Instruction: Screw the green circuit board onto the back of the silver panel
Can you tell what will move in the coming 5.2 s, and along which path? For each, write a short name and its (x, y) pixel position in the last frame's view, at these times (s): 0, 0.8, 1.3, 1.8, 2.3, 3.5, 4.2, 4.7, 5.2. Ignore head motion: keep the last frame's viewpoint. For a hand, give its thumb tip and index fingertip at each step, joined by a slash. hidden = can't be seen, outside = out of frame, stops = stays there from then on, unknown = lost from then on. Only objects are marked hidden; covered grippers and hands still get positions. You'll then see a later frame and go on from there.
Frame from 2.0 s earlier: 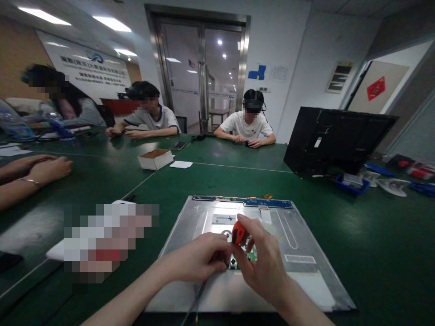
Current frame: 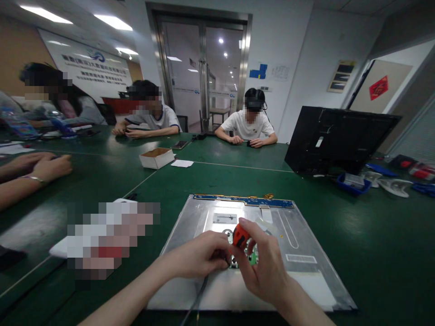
orange and black screwdriver: (240, 237) (242, 235) (240, 235) (239, 235) (239, 233) (291, 227) (287, 222) (280, 215) (289, 213)
small dark screw: (230, 217) (230, 217) (230, 217) (230, 217) (230, 217) (230, 217) (230, 217) (235, 214) (265, 220)
left hand: (227, 267)/(229, 268) (225, 265)/(228, 267) (226, 266)/(228, 269) (228, 267)/(230, 269) (224, 267)/(227, 271) (222, 219)/(223, 214) (225, 214)/(223, 212) (234, 218)/(231, 217) (259, 228)/(262, 227)
right hand: (239, 248)/(238, 222) (239, 244)/(240, 220) (239, 244)/(239, 220) (236, 244)/(239, 218) (238, 242)/(239, 217) (288, 217)/(296, 217) (286, 212)/(291, 215) (279, 205)/(283, 209) (292, 203)/(294, 207)

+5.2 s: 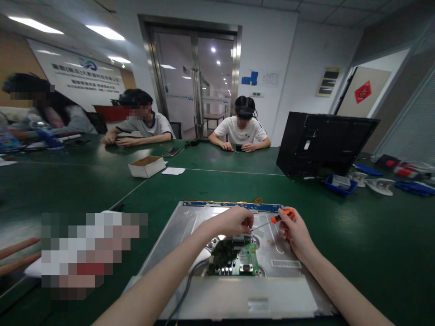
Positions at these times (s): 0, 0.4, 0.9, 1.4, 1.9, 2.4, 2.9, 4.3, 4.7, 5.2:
orange and black screwdriver: (277, 218) (278, 219) (277, 220) (277, 221) (277, 221) (276, 221) (276, 221) (282, 218) (261, 198) (261, 213)
small dark screw: (250, 227) hidden hidden hidden hidden hidden hidden (253, 242) stops
left hand: (247, 235)/(250, 234) (252, 242)/(253, 235) (248, 235)/(254, 234) (252, 231)/(252, 237) (250, 231)/(257, 229) (254, 248)/(250, 243) (257, 248)/(250, 245) (252, 244)/(255, 244) stops
right hand: (278, 209)/(282, 212) (279, 210)/(282, 212) (278, 210)/(282, 212) (277, 210)/(281, 212) (278, 210)/(282, 211) (277, 210)/(282, 212) (277, 210)/(281, 213) (282, 206)/(288, 200) (253, 198)/(259, 187) (256, 215)/(259, 208)

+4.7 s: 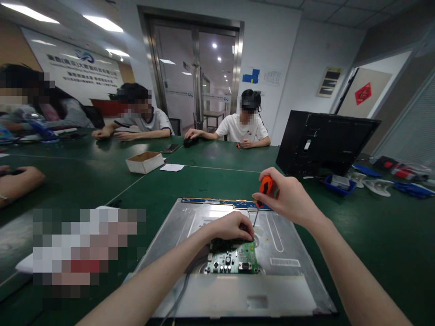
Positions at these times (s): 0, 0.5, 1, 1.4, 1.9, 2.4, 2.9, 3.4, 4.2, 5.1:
orange and black screwdriver: (262, 196) (261, 211) (260, 209) (260, 211) (259, 213) (260, 212) (261, 213) stops
right hand: (254, 196)/(260, 185) (256, 212)/(259, 206) (255, 212)/(258, 205) (258, 216)/(255, 208) (257, 219)/(253, 214) (257, 215)/(251, 209) (254, 217)/(256, 210) (257, 213)/(258, 206) (254, 209)/(258, 204) (265, 214)/(259, 207)

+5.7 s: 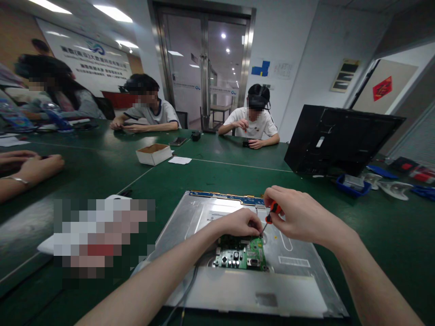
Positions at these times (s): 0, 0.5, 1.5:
right hand: (273, 215)/(267, 210) (264, 209)/(267, 205) (271, 209)/(266, 203)

